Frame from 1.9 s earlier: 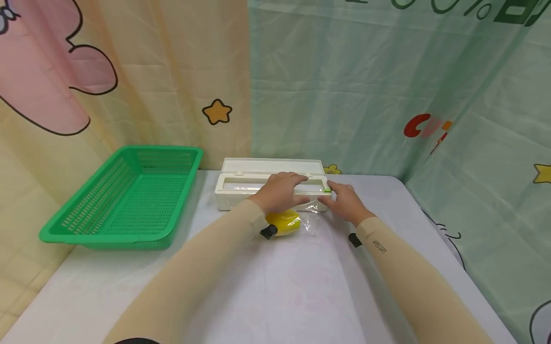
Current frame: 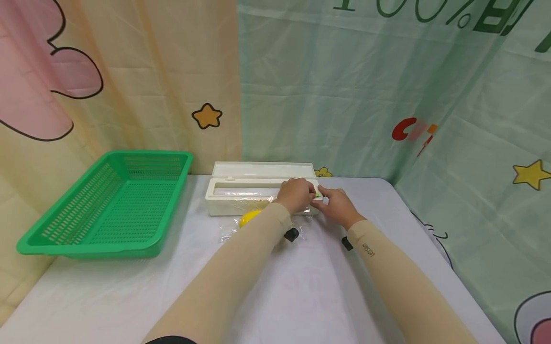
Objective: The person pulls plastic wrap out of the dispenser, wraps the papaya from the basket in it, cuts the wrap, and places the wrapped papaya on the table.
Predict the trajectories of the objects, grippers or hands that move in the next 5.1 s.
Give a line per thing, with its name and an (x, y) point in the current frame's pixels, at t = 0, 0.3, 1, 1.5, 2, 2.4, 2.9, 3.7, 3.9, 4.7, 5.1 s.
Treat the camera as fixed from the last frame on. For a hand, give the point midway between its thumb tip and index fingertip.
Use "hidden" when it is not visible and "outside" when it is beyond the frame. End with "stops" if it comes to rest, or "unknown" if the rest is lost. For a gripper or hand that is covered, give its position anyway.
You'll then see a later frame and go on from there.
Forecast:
small green slide cutter: (318, 198) (316, 198) (312, 195) (310, 195) (306, 195) (298, 195) (286, 196) (274, 196) stops
left hand: (314, 197) (313, 198) (309, 196) (307, 195) (302, 195) (293, 196) (279, 197) (267, 198) stops

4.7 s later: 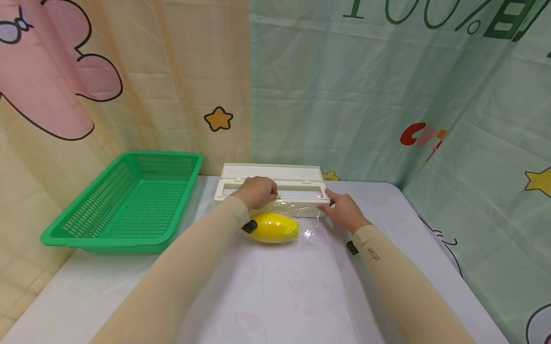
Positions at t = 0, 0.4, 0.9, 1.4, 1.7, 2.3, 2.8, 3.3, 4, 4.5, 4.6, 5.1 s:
small green slide cutter: (279, 198) (278, 197) (276, 197) (275, 198) (273, 198) (243, 197) (231, 196) (221, 195) hidden hidden hidden hidden
left hand: (273, 200) (273, 199) (272, 200) (271, 201) (269, 200) (238, 199) (224, 198) (213, 196) (224, 199) stops

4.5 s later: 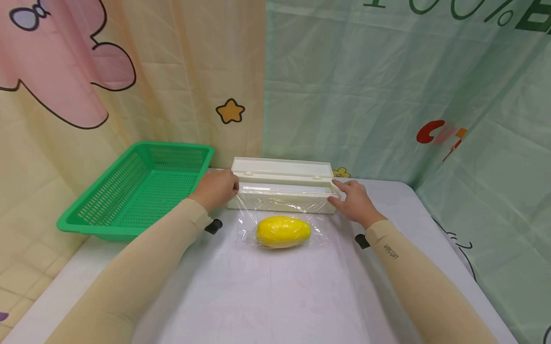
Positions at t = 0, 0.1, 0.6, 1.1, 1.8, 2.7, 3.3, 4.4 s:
clear plastic wrap sheet: (282, 214) (282, 214) (283, 216) (283, 216) (283, 219) (282, 225) (280, 230) (285, 226)
left hand: (230, 192) (230, 193) (232, 194) (235, 192) (231, 195) (237, 204) (240, 215) (265, 230)
right hand: (330, 190) (328, 193) (325, 200) (326, 199) (326, 202) (313, 222) (304, 228) (314, 217)

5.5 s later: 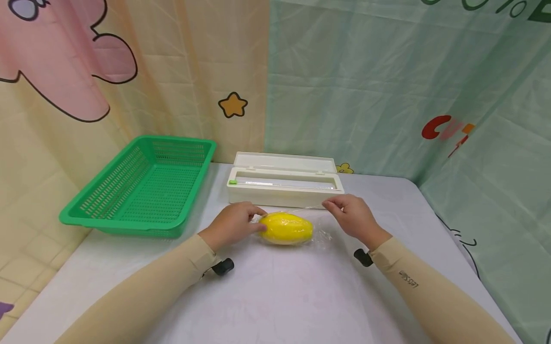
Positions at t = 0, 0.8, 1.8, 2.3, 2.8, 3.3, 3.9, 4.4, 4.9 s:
right hand: (321, 207) (315, 215) (305, 229) (304, 227) (300, 225) (299, 229) stops

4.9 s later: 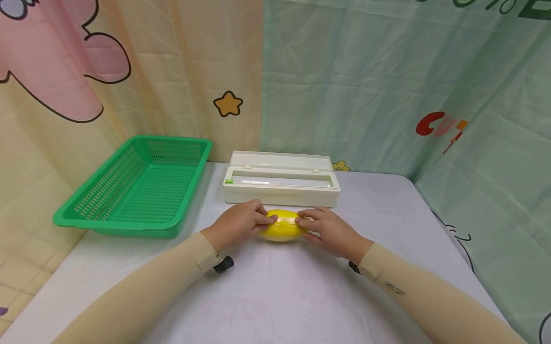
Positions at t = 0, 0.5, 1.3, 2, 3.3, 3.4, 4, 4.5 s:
clear plastic wrap sheet: (282, 226) (283, 225) (284, 225) (284, 225) (275, 236) stops
left hand: (270, 226) (265, 228) (258, 226) (257, 226) (271, 239) stops
right hand: (297, 231) (305, 233) (308, 231) (307, 228) (289, 213) (286, 215) (275, 225) (274, 223)

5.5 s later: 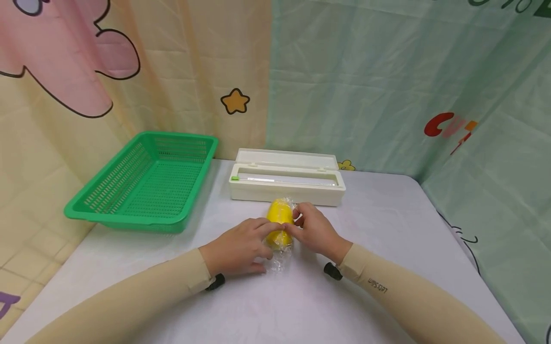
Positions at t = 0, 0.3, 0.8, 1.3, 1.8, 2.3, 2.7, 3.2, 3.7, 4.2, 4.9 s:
left hand: (264, 268) (269, 262) (267, 247) (270, 240) (277, 234) (278, 228) (278, 222) (278, 225) stops
right hand: (287, 226) (287, 227) (285, 249) (282, 241) (282, 238) (283, 228) (280, 223) stops

